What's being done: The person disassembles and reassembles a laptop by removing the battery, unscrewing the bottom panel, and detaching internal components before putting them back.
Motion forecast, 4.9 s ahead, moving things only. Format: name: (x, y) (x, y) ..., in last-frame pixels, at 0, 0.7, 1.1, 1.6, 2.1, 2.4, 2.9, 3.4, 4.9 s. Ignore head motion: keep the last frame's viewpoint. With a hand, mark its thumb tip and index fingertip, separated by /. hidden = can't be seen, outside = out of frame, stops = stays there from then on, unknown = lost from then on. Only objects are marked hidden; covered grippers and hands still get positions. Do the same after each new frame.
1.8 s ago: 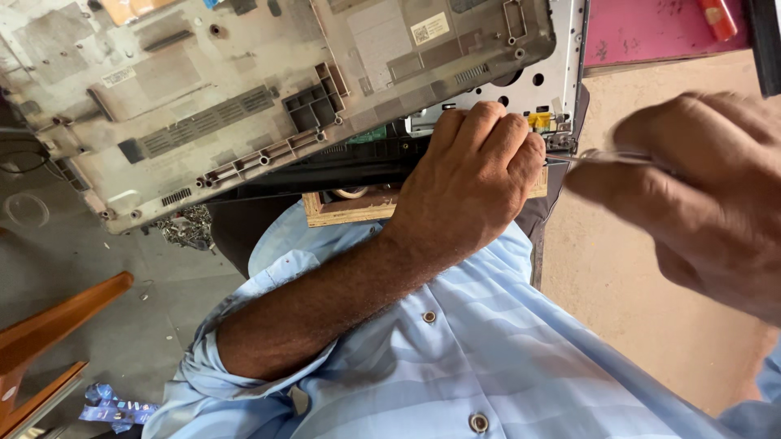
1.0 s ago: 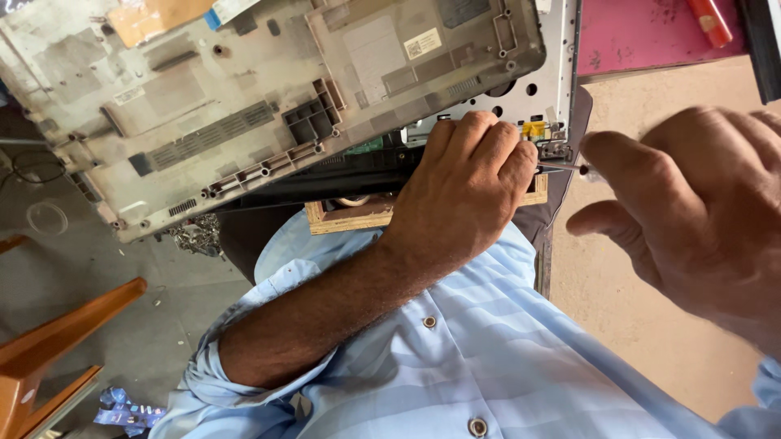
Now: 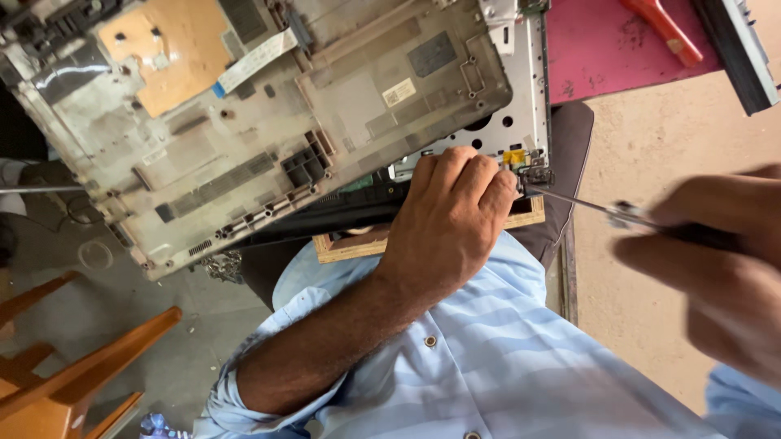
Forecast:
black-handled screwdriver: (641, 219) (699, 211) (715, 181) (710, 201) (599, 205) (602, 205) (534, 205) (540, 209) (575, 213)
left hand: (506, 195)/(501, 180) (520, 193)/(484, 202) (587, 43)/(572, 41) (557, 153)/(558, 109) (526, 207)/(528, 173) (528, 202)/(533, 183) (528, 203)/(537, 198) (526, 209)/(547, 202) (528, 247)/(539, 239)
right hand: (651, 255)/(623, 237) (720, 220)/(736, 211) (726, 195)/(760, 191) (724, 193)/outside (591, 210)/(622, 163) (574, 201)/(583, 183) (527, 216)/(531, 195) (533, 220)/(546, 193) (550, 221)/(562, 191)

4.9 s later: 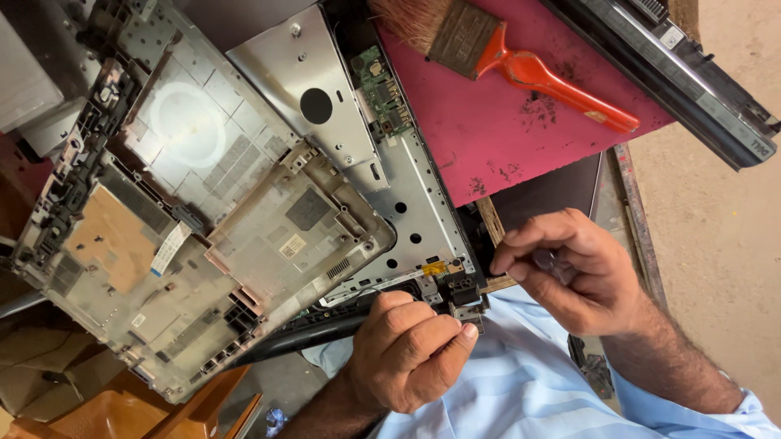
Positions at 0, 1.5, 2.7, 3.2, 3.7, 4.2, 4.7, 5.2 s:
black-handled screwdriver: (547, 261) (573, 294) (482, 336) stops
small dark hinge fragment: (467, 317) (465, 316) (457, 300) (454, 303) (455, 307) stops
left hand: (469, 336)/(472, 334) (455, 309)/(454, 307) (463, 303)/(462, 279) (459, 305)/(460, 283) stops
right hand: (522, 269)/(520, 243) (588, 316)/(601, 284) (485, 350)/(452, 329) (488, 350)/(454, 330) (485, 353)/(453, 332) (486, 354)/(453, 336) (487, 353)/(452, 333) (481, 357)/(450, 333)

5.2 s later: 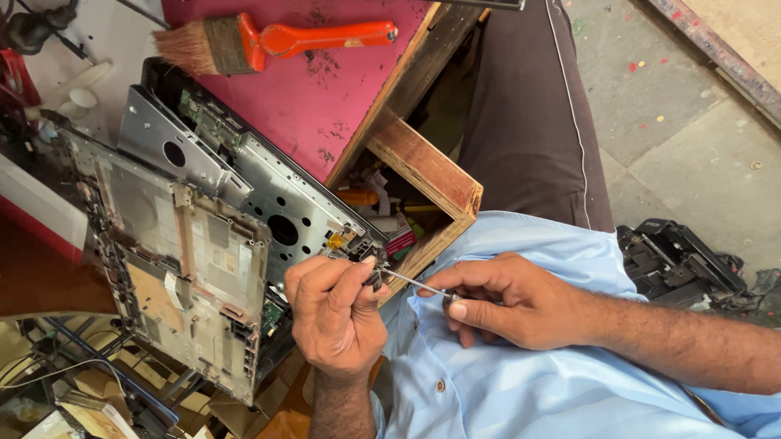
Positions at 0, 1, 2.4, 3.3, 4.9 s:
black-handled screwdriver: (453, 296) (464, 283) (503, 148) (430, 175) (315, 79)
left hand: (386, 275)/(371, 257) (384, 277)/(371, 259) (403, 420)/(386, 424) (336, 359)/(344, 377) unknown
right hand: (455, 312)/(423, 296) (465, 299)/(445, 267) (518, 171)/(484, 182) (449, 200)/(394, 204) (326, 88)/(280, 61)

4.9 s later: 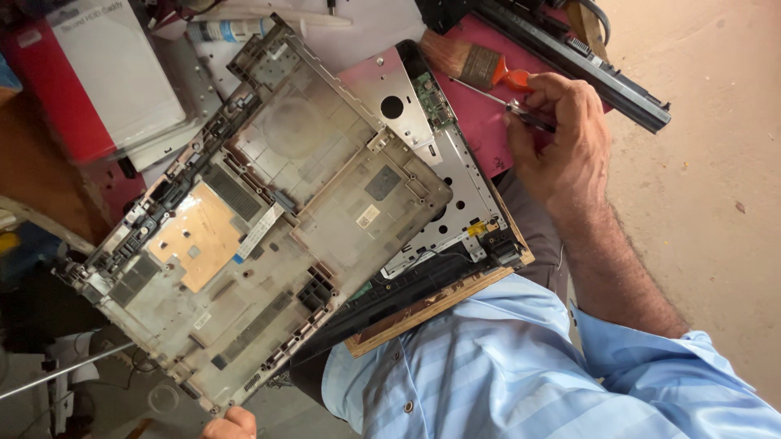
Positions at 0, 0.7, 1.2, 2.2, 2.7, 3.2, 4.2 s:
grey laptop bottom panel: (271, 232) (271, 232) (271, 232) (274, 251) (253, 309) (249, 292) (283, 264)
silver drive caddy with black SSD: (388, 104) (388, 104) (388, 104) (387, 104) (377, 127) (452, 76) (366, 182)
right hand: (514, 117)/(534, 87) (500, 120)/(518, 97) (495, 118)/(520, 95) (419, 128)/(370, 39) (443, 169)/(355, 54) (504, 157)/outside (437, 219)/(347, 118)

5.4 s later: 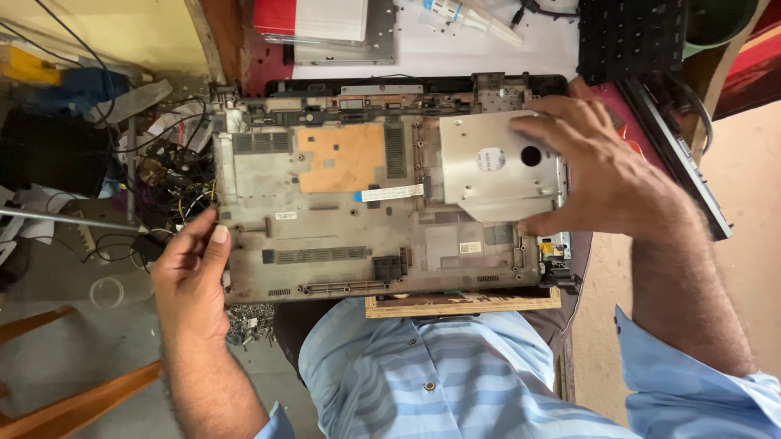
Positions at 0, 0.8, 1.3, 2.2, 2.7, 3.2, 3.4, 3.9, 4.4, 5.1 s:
grey laptop bottom panel: (376, 201) (361, 195) (361, 195) (376, 204) (372, 205) (372, 206) (373, 205) (379, 195) stops
silver drive caddy with black SSD: (500, 165) (538, 174) (553, 146) (635, 119) (609, 142) (591, 154) (570, 155) (496, 151) (497, 148) (498, 143)
left hand: (220, 233)/(207, 212) (497, 218)/(479, 205) (481, 255)/(433, 151) (239, 225)/(214, 201) (233, 225)/(218, 199) (232, 223)/(212, 195) (230, 221)/(211, 192) (231, 218)/(209, 187) (239, 215)/(217, 186) (244, 207)/(224, 179)
right hand: (533, 235)/(517, 121) (636, 230)/(565, 186) (588, 174)/(578, 146) (678, 145)/(691, 116) (651, 167)/(661, 137) (632, 175)/(637, 139) (614, 175)/(614, 136) (545, 181)/(553, 151) (547, 192)/(557, 169) (550, 200)/(555, 176)

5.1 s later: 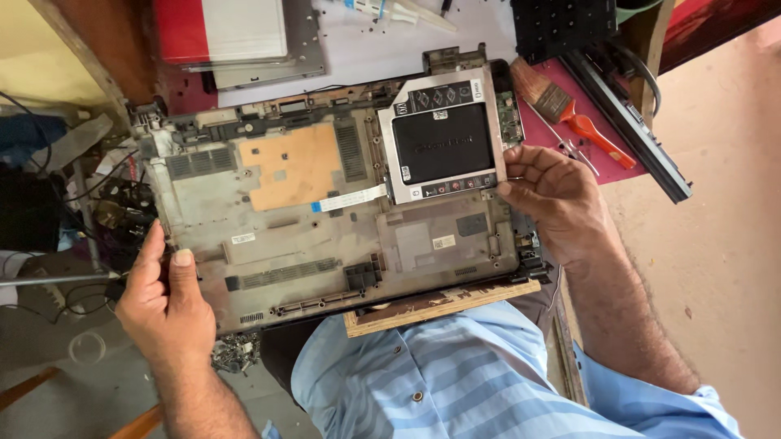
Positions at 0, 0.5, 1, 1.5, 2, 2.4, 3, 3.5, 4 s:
black-handled screwdriver: (569, 146) (569, 146) (569, 146) (592, 151) (548, 144) (454, 145) (400, 146) (423, 149) (469, 145)
grey laptop bottom panel: (332, 207) (333, 209) (342, 208) (365, 224) (323, 231) (321, 218) (296, 226) (298, 229) (315, 232)
silver drive caddy with black SSD: (442, 137) (433, 139) (443, 141) (455, 154) (408, 154) (408, 146) (392, 148) (392, 150) (393, 161)
left hand: (185, 250)/(156, 225) (182, 257)/(159, 230) (199, 250)/(173, 225) (219, 262)/(171, 239) (371, 280)/(311, 185) (379, 262)/(331, 166) (374, 261)/(327, 166) (376, 256)/(329, 171) (366, 264)/(317, 179)
right hand: (502, 188)/(504, 162) (495, 180)/(503, 151) (460, 179)/(463, 151) (578, 154)/(579, 136) (549, 163)/(559, 141) (445, 137)/(459, 115) (376, 154)/(397, 137) (392, 144)/(420, 133) (438, 144)/(456, 130)

